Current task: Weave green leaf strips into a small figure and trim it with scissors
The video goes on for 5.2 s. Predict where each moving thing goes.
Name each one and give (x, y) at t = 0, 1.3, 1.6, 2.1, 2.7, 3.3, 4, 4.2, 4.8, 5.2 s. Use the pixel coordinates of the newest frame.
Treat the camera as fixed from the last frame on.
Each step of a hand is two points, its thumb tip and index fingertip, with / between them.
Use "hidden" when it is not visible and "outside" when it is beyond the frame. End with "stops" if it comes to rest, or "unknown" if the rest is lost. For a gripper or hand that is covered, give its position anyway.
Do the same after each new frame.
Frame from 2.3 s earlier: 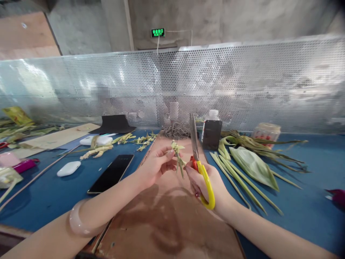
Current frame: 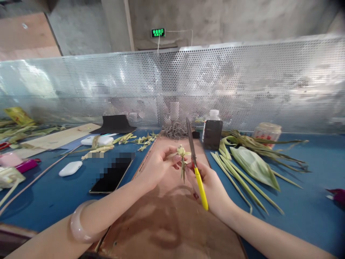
scissors with yellow and red handles: (196, 167) (193, 168) (196, 168) (195, 166) (197, 164) (190, 169) stops
small woven leaf figure: (182, 157) (182, 156) (183, 157) (182, 156) (181, 155) (155, 128) (155, 129) (156, 129) (159, 130) (159, 131)
left hand: (183, 156)/(184, 156) (184, 156)/(187, 155) (185, 157)/(187, 155) (183, 156)/(185, 157) (182, 154)/(182, 155) (157, 131)/(155, 129) (158, 132)/(156, 130) (159, 133)/(156, 130) (160, 134)/(158, 131) (160, 134)/(159, 131)
right hand: (183, 167)/(184, 170) (183, 173)/(185, 175) (183, 171)/(187, 177) (186, 173)/(189, 176) (186, 168)/(190, 173) (182, 177)/(187, 181) (184, 173)/(191, 174) stops

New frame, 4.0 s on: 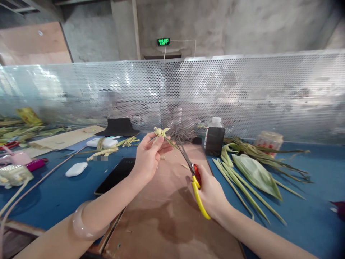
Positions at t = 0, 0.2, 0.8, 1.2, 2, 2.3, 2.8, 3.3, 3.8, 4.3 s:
scissors with yellow and red handles: (193, 173) (192, 175) (192, 175) (192, 175) (193, 173) (192, 172) (200, 169) (194, 173) (190, 176) (189, 176)
right hand: (188, 178)/(194, 180) (188, 179)/(194, 180) (188, 179)/(193, 180) (188, 179)/(194, 181) (191, 180)/(196, 182) (191, 180)/(197, 183) (192, 171)/(196, 178) (186, 179)/(190, 182) (183, 182)/(190, 186) (183, 182)/(190, 186)

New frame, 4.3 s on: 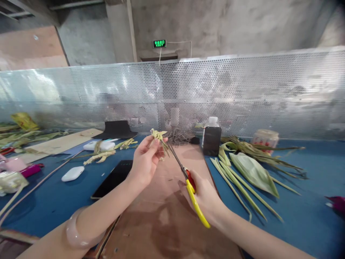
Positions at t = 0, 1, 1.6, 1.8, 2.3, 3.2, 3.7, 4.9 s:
scissors with yellow and red handles: (187, 177) (188, 177) (187, 176) (188, 176) (193, 173) (186, 179) stops

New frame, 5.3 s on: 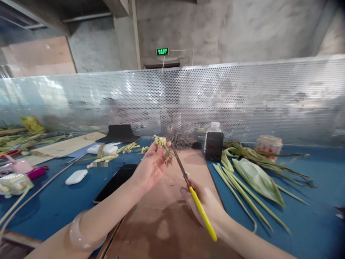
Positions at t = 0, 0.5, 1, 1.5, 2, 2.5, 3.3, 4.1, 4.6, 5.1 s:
left hand: (164, 146)/(164, 140) (163, 146)/(163, 140) (164, 145)/(163, 138) (164, 146)/(163, 138) (168, 148)/(169, 145) (170, 149)/(167, 143) (162, 145)/(162, 145) (163, 144)/(161, 147) stops
right hand: (180, 191)/(187, 198) (180, 190)/(186, 199) (180, 191)/(187, 201) (181, 188)/(187, 199) (186, 184)/(185, 193) (185, 184)/(186, 193) (180, 189)/(186, 196) (180, 189)/(187, 196) (180, 188)/(187, 197) (180, 191)/(188, 200)

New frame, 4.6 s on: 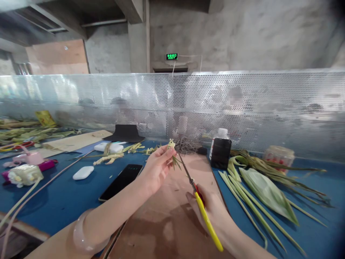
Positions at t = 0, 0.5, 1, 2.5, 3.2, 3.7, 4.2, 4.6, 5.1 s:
left hand: (175, 149)/(172, 151) (175, 149)/(172, 151) (174, 148)/(171, 151) (173, 146)/(174, 145) stops

